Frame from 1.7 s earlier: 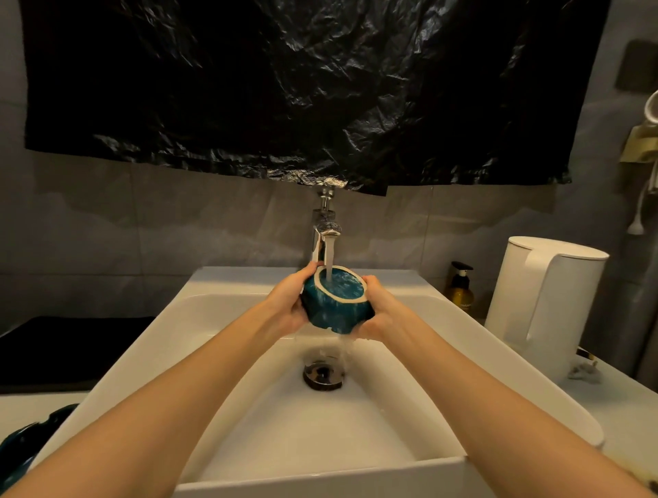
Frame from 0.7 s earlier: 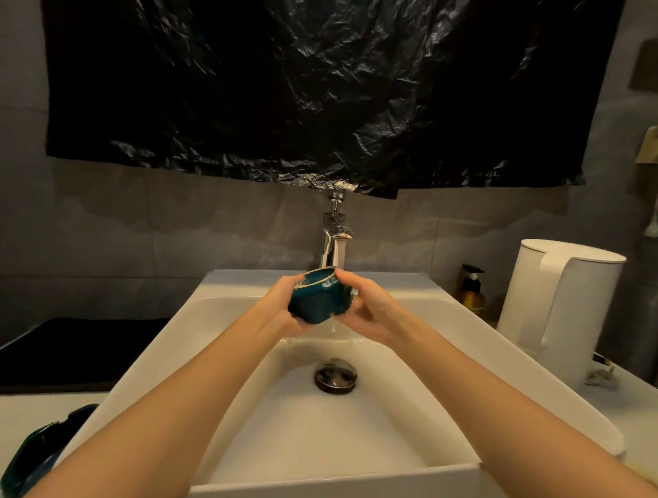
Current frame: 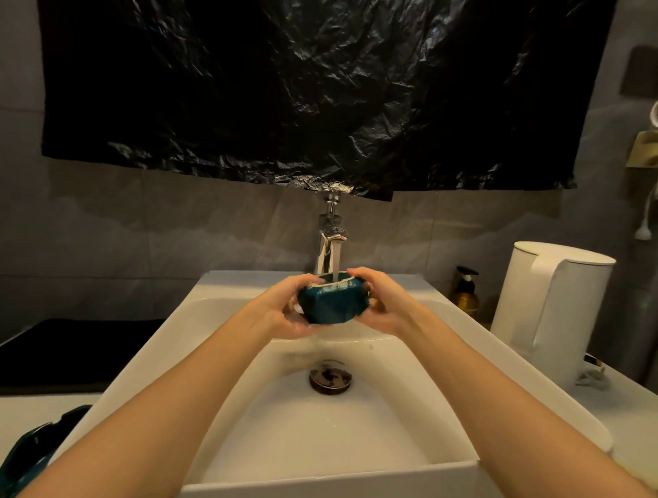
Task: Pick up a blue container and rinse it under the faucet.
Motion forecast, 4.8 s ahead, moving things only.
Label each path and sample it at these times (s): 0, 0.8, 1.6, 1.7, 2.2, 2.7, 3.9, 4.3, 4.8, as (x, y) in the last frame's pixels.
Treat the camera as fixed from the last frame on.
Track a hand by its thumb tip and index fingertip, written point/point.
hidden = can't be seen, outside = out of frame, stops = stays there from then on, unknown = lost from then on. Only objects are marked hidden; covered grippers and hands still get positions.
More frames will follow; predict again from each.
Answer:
teal faceted ceramic container: (333, 299) (323, 297) (340, 302) (344, 300) (335, 304) (342, 298) (327, 298) (322, 297) (317, 303)
left hand: (332, 287)/(324, 298) (325, 281)/(328, 290) (333, 276)/(338, 299) (334, 284)/(343, 297) (341, 276)/(331, 295) (322, 272)/(334, 292) (326, 278)/(319, 284) (318, 278)/(316, 281) (316, 281)/(314, 282)
right hand: (341, 273)/(341, 280) (338, 268)/(322, 275) (349, 271)/(338, 278) (356, 269)/(349, 278) (344, 274)/(333, 281) (348, 265)/(341, 271) (318, 329)/(323, 298) (315, 324)/(322, 296) (326, 329)/(325, 318)

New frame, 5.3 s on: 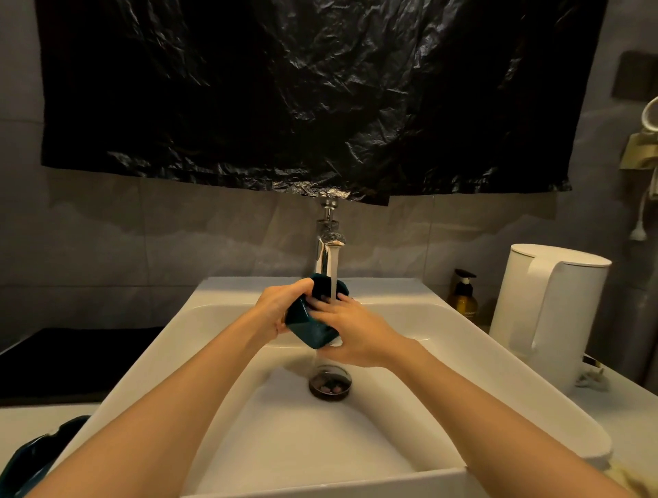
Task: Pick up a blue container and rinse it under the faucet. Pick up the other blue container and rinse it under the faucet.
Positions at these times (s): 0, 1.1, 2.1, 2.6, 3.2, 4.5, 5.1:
teal faceted ceramic container: (316, 311) (324, 302) (349, 319) (376, 292) (370, 312) hidden hidden
left hand: (316, 288)/(313, 295) (324, 282)/(318, 287) (345, 301)/(348, 286) (355, 323)/(371, 262) (359, 318)/(366, 273) outside outside
right hand: (315, 346)/(298, 309) (347, 209)/(326, 186) (365, 312)/(359, 314) (379, 294)/(386, 260) (385, 299)/(377, 285) outside outside

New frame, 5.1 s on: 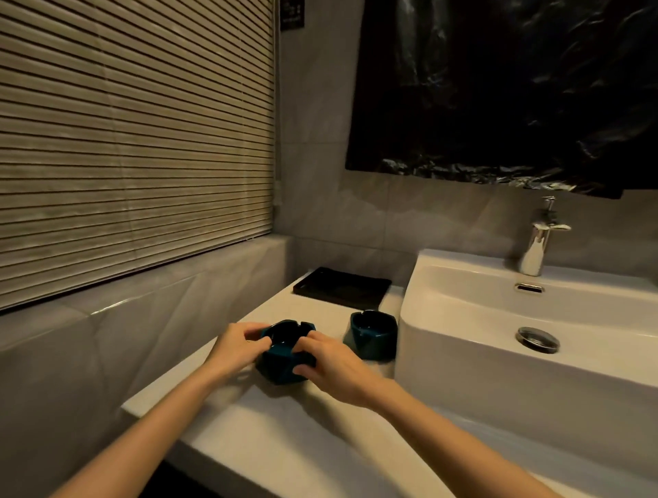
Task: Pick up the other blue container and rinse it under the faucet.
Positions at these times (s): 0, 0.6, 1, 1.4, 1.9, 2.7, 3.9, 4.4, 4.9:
teal faceted ceramic container: (372, 336) (372, 336) (374, 329) (370, 332) (346, 325) (446, 266) (547, 286) (530, 280) (540, 280)
left hand: (268, 342)/(277, 330) (261, 351)/(272, 339) (303, 314)/(314, 298) (339, 314)/(343, 300) (337, 307)/(337, 303) (440, 260)/(444, 235) (549, 284)/(551, 252) (532, 273)/(524, 259) (535, 267)/(523, 256)
right hand: (297, 361)/(295, 348) (289, 373)/(285, 360) (362, 345)/(358, 321) (362, 326)/(358, 330) (346, 331)/(344, 320) (487, 261)/(477, 268) (595, 277)/(583, 266) (603, 242)/(595, 227) (549, 196)/(547, 194)

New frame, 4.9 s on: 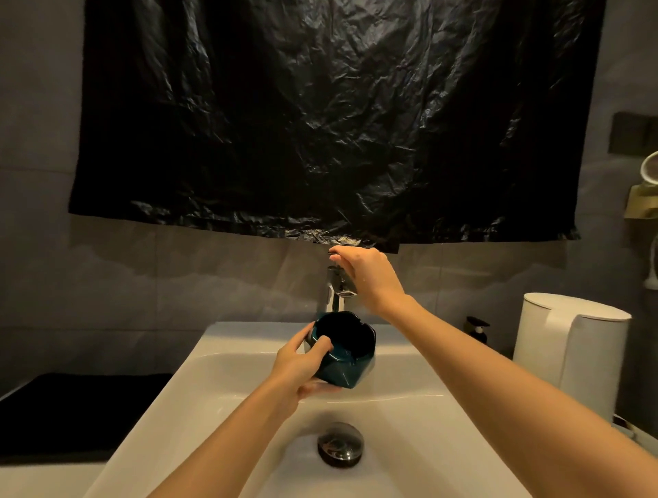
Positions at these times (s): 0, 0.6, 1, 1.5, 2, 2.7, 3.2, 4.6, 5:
teal faceted ceramic container: (342, 349) (344, 353) (336, 357) (344, 363) (339, 360) (335, 361) (334, 358) (340, 368) (334, 357)
left hand: (330, 342)/(319, 326) (332, 345)/(325, 329) (326, 349)/(314, 329) (334, 356)/(326, 331) (331, 354)/(324, 327) (329, 355)/(319, 328) (326, 348)/(316, 323) (333, 357)/(327, 335) (324, 348)/(316, 319)
right hand: (333, 254)/(333, 251) (336, 246)/(334, 240) (356, 374)/(343, 366) (332, 405)/(323, 368) (336, 397)/(323, 360) (336, 400)/(325, 388) (358, 384)/(346, 383) (339, 411)/(319, 366) (348, 392)/(334, 376)

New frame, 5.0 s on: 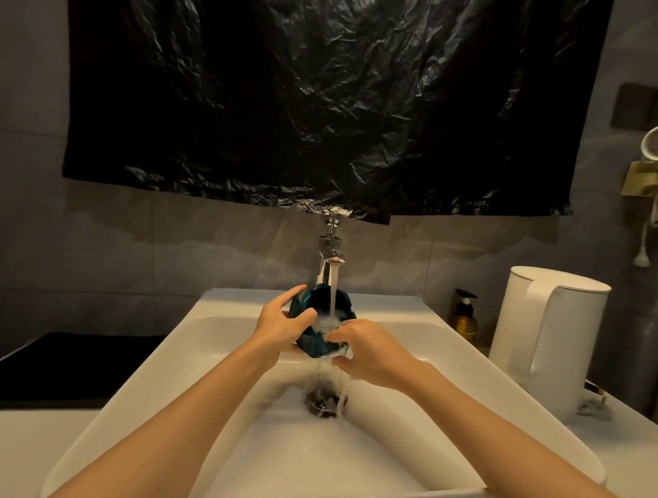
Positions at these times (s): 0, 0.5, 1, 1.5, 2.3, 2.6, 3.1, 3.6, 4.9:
teal faceted ceramic container: (322, 320) (324, 319) (329, 332) (317, 329) (326, 344) (335, 350) (334, 347) (326, 344) (323, 336)
left hand: (313, 311)/(306, 285) (315, 311)/(311, 286) (321, 318)/(319, 302) (318, 324)/(315, 286) (312, 323)/(316, 312) (317, 333)/(327, 329) (317, 332)/(326, 320) (316, 323)/(314, 304) (318, 312)/(316, 292)
right hand: (334, 351)/(321, 338) (334, 358)/(315, 336) (328, 369)/(309, 320) (359, 329)/(343, 327) (334, 364)/(331, 331) (333, 367)/(341, 337) (319, 353)/(345, 326) (341, 358)/(336, 330) (335, 334)/(330, 331)

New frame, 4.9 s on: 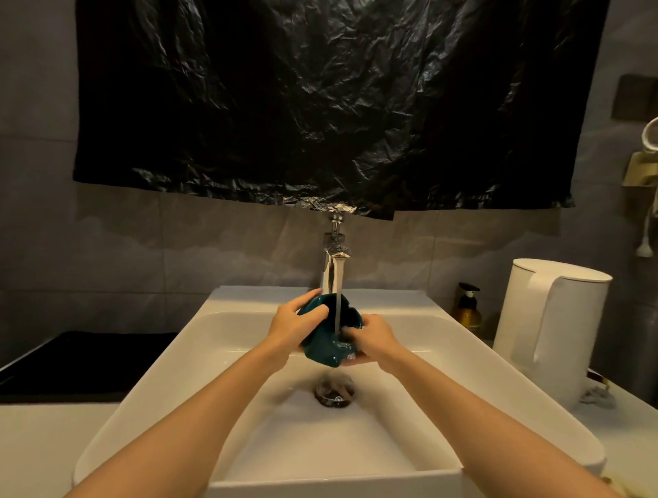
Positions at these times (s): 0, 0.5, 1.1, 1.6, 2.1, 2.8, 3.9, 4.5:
teal faceted ceramic container: (330, 330) (328, 334) (325, 342) (329, 334) (326, 341) (320, 348) (325, 349) (321, 325)
left hand: (325, 306)/(322, 287) (326, 307)/(328, 292) (326, 315)/(324, 319) (322, 314)/(330, 291) (320, 316)/(333, 298) (318, 325)/(324, 323) (318, 328)/(328, 325) (311, 316)/(315, 304)
right hand: (341, 327)/(337, 325) (349, 325)/(345, 329) (341, 341)/(327, 332) (340, 332)/(336, 329) (343, 325)/(333, 319) (339, 333)/(327, 329) (342, 331)/(335, 332) (334, 325)/(324, 326)

